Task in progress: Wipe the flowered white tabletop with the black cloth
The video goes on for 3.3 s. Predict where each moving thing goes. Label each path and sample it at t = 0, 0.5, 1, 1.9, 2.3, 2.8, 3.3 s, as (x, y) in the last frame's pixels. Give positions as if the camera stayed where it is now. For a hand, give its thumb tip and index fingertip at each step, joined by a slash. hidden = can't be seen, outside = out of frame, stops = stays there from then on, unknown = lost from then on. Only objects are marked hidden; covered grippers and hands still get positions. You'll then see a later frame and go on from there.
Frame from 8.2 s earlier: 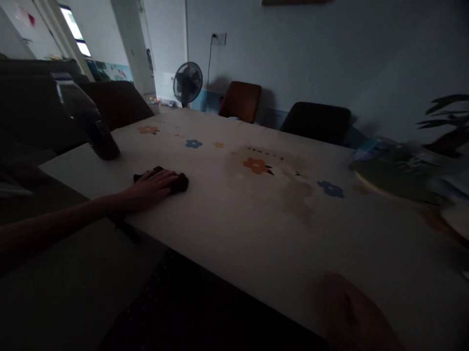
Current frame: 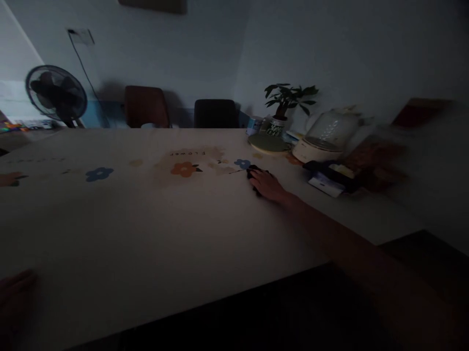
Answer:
black cloth: (255, 178) (188, 214) (76, 212) (143, 205) (184, 200) (182, 195) (64, 214)
right hand: (251, 179)/(249, 173) (169, 233)/(172, 207) (41, 233)/(46, 219) (138, 214)/(127, 205) (188, 184)/(182, 188) (176, 208)/(166, 199) (22, 249)/(20, 231)

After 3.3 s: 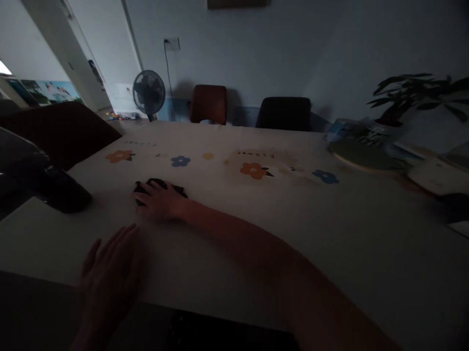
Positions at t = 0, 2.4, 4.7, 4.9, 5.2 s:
black cloth: (158, 191) (214, 213) (228, 182) (273, 188) (340, 193)
right hand: (135, 211)/(133, 197) (210, 228)/(206, 215) (227, 189)/(224, 180) (275, 197)/(267, 188) (340, 200)/(332, 190)

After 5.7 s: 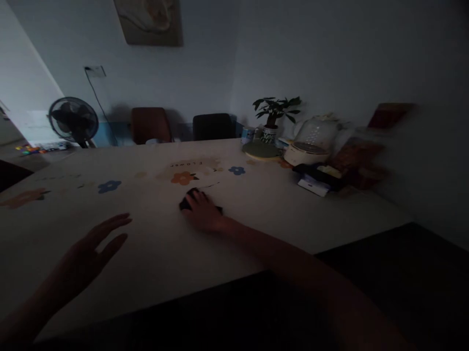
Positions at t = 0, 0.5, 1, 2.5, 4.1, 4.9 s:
black cloth: (196, 203) (185, 212) (247, 196) (137, 180) (67, 191) (211, 195)
right hand: (183, 208)/(185, 196) (227, 174)/(224, 172) (261, 162)/(256, 165) (241, 178)/(240, 180) (245, 184)/(246, 186) (239, 185)/(237, 187)

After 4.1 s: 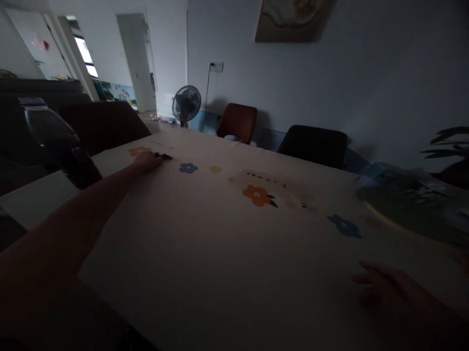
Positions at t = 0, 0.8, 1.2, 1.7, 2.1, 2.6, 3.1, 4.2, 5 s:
black cloth: (160, 158) (289, 243) (360, 265) (228, 254) (143, 197) (211, 219) (367, 255) (187, 211) hidden
left hand: (162, 156)/(155, 159) (297, 261)/(295, 244) (393, 309)/(380, 285) (221, 263)/(240, 251) (140, 202)/(152, 191) (211, 227)/(218, 208) (390, 290)/(384, 281) (185, 216)/(196, 202) unknown
right hand: (366, 268)/(358, 267) (375, 280)/(355, 270) (432, 289)/(405, 272) (414, 286)/(395, 274) (401, 286)/(382, 273) (393, 283)/(372, 270) (459, 301)/(424, 278) (430, 291)/(412, 278) (409, 285)/(393, 278)

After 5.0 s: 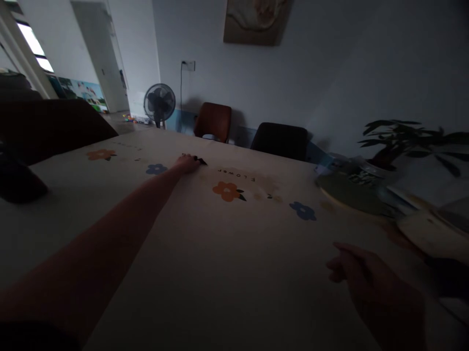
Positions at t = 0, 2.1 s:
right hand: (341, 253)/(333, 249) (318, 248)/(315, 245)

